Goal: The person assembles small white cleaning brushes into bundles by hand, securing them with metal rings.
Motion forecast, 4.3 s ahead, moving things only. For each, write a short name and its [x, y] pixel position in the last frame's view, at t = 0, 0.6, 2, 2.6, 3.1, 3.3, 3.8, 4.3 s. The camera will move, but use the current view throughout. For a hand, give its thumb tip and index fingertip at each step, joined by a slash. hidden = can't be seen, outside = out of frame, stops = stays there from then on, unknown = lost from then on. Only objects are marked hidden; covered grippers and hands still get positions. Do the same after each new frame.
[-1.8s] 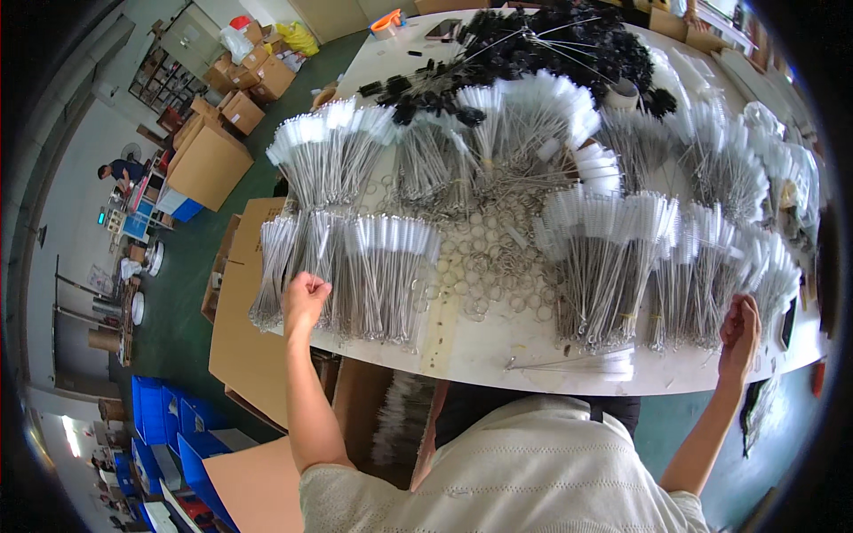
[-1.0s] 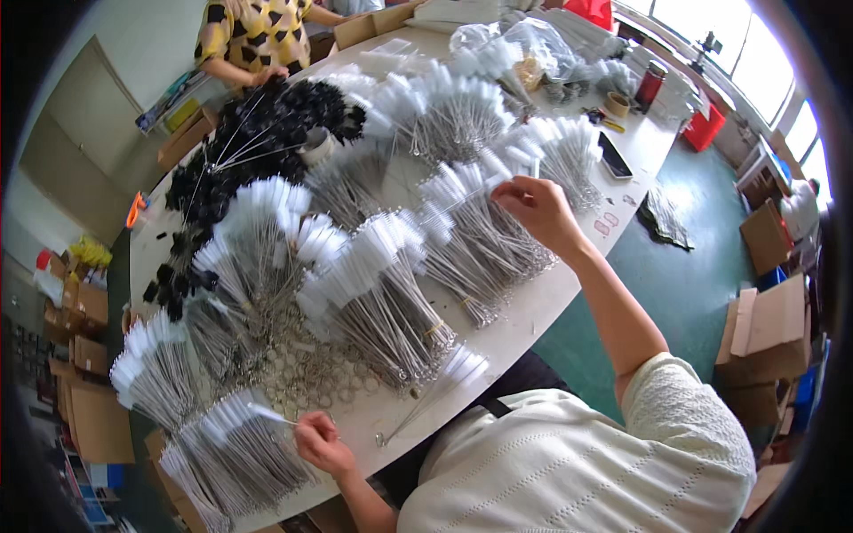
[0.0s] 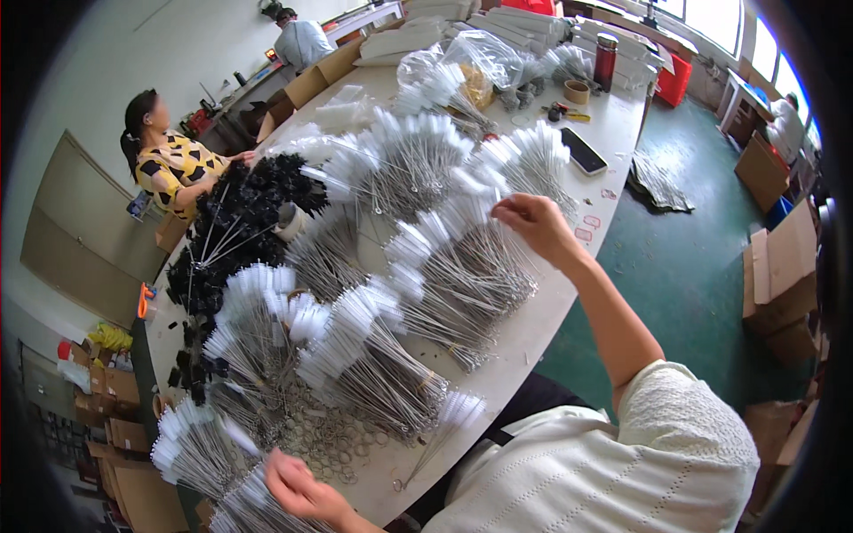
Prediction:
bunch of white wire brushes: [251, 448] [232, 369] [424, 325] [343, 482] [467, 410] [570, 258] [470, 423] [559, 302]
left hand: [280, 456]/[278, 444] [242, 425]/[242, 412] [388, 432]/[388, 418] [355, 450]/[347, 444] [449, 413]/[433, 399] [448, 422]/[436, 405] [468, 438]/[455, 425] [389, 472]/[373, 468]
right hand: [498, 214]/[500, 214] [535, 166]/[538, 165] [418, 328]/[406, 342] [378, 462]/[349, 435] [434, 341]/[425, 353] [540, 317]/[542, 308] [476, 426]/[481, 429] [528, 355]/[523, 350]

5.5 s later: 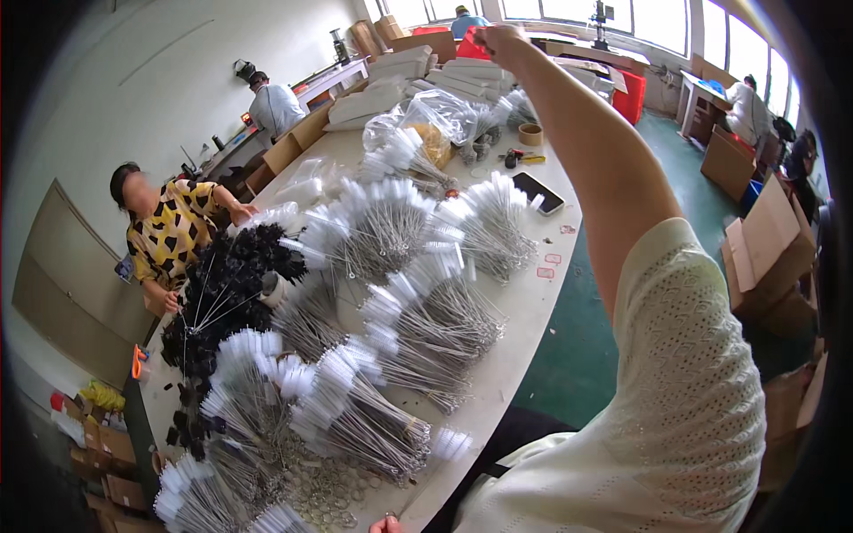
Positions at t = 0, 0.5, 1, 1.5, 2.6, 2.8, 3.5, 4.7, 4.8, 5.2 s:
bunch of white wire brushes: hidden hidden [401, 458] [404, 408] [293, 529] outside outside outside outside outside
metal split ring: hidden [393, 522] [377, 531] outside outside outside [265, 531] [261, 524] [267, 526] outside
left hand: [385, 526]/[389, 529] [396, 525]/[393, 524] outside/[366, 525] outside/[336, 527] outside/[265, 529] outside outside/[242, 521] [248, 527]/[252, 517] [257, 529]/[258, 522] outside
right hand: [454, 52]/[456, 58] [427, 246]/[425, 244] [396, 503]/[394, 501] [360, 441]/[348, 439] [295, 527]/[296, 527] outside [268, 527]/[271, 522] [274, 518]/[280, 517] [275, 524]/[280, 522] outside

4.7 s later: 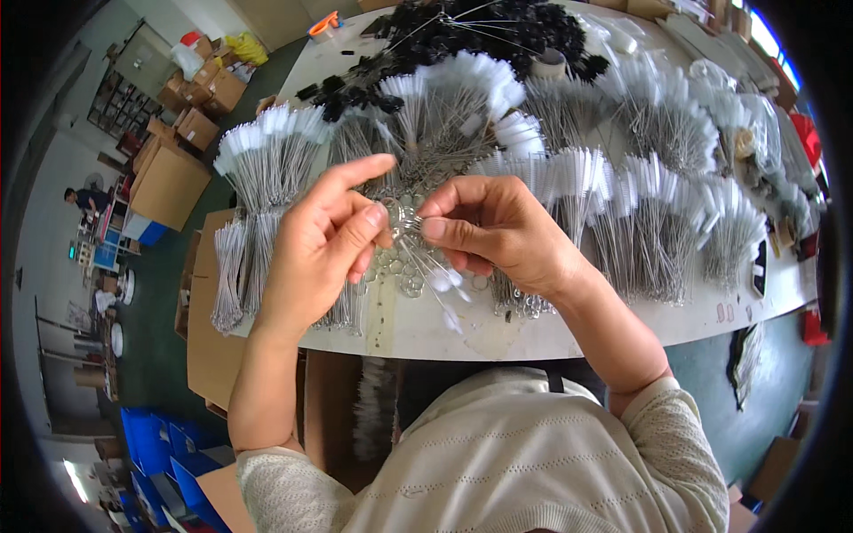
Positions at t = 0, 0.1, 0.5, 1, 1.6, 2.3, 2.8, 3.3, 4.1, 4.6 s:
bunch of white wire brushes: [429, 269] [415, 268] [365, 291] [315, 415] hidden hidden hidden hidden hidden hidden
metal split ring: [397, 217] [399, 225] [331, 241] [314, 376] hidden hidden hidden hidden hidden hidden
bunch of white wire brushes: hidden hidden hidden hidden hidden hidden hidden [258, 82] [259, 83] [190, 166]
left hand: [378, 205]/[392, 200] [382, 217]/[388, 211] [293, 240]/[321, 234] [312, 375]/[317, 378] [405, 440]/[401, 438] [301, 152]/[294, 141] [296, 146]/[292, 150] [289, 95]/[288, 94] [287, 99]/[286, 91] [206, 165]/[213, 140]
right hand: [427, 226]/[427, 230] [418, 233]/[419, 236] [373, 273]/[375, 261] [425, 337]/[423, 333] [426, 341]/[423, 337] [553, 279]/[552, 275] [563, 254]/[562, 250] [553, 261]/[552, 257] [509, 141]/[502, 128] [491, 112]/[490, 113]

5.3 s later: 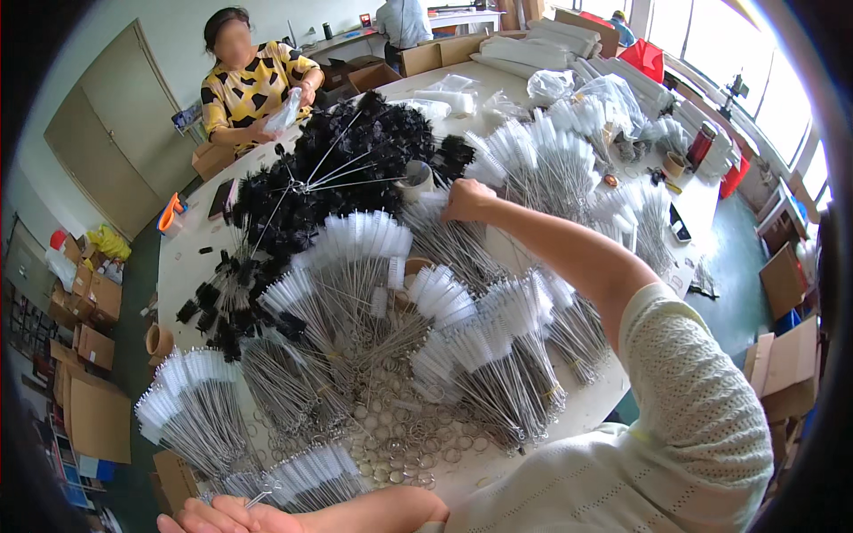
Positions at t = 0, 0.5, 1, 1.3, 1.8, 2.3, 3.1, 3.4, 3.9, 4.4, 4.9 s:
bunch of white wire brushes: [233, 508] hidden hidden hidden [595, 225] [606, 438] [588, 485] [635, 381] [576, 459] [581, 463] [585, 459]
metal split ring: hidden hidden hidden hidden hidden hidden hidden hidden [509, 494] [537, 508] [529, 520]
left hand: outside/[167, 515] outside/[162, 503] outside/[163, 469] [195, 530]/[175, 461] [574, 318]/[569, 284] [605, 411]/[614, 407] [559, 488]/[563, 480] [475, 451]/[474, 446] [504, 491]/[509, 481] [532, 505]/[524, 502] [526, 522]/[516, 511]
right hand: [445, 216]/[454, 207] [472, 132]/[474, 142] [563, 144]/[571, 148] [564, 133]/[571, 136] [596, 252]/[568, 270] [605, 367]/[584, 375] [579, 478]/[581, 479] [584, 426]/[580, 426] [540, 502]/[535, 501] [555, 515]/[553, 514] [548, 513]/[544, 517]

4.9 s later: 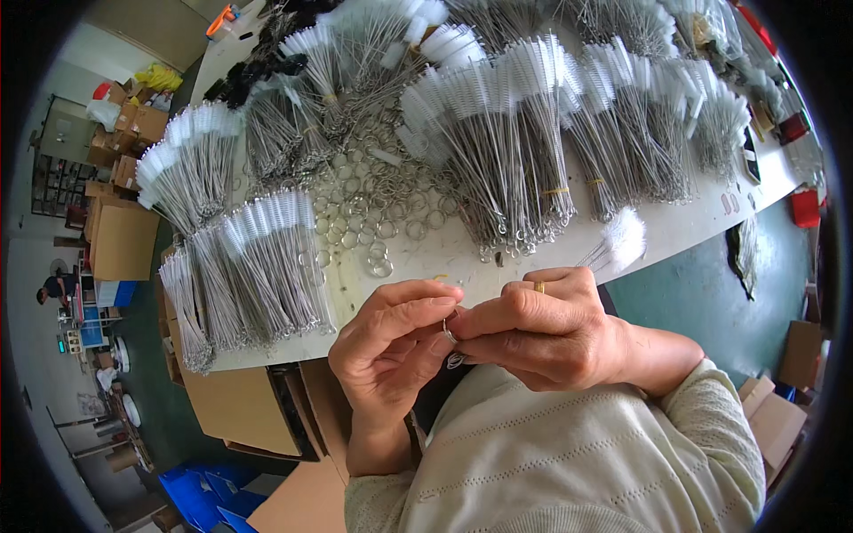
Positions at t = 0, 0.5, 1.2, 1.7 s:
bunch of white wire brushes: [566, 276] [561, 280] [453, 308] [449, 312]
metal split ring: [450, 326] [440, 337] [437, 309] [429, 300]
left hand: [446, 331]/[435, 296] [436, 348]/[431, 313] [431, 320]/[427, 282] [423, 313]/[418, 274]
right hand: [488, 342]/[477, 339] [481, 363]/[464, 349] [454, 304]/[454, 313] [453, 311]/[457, 311]

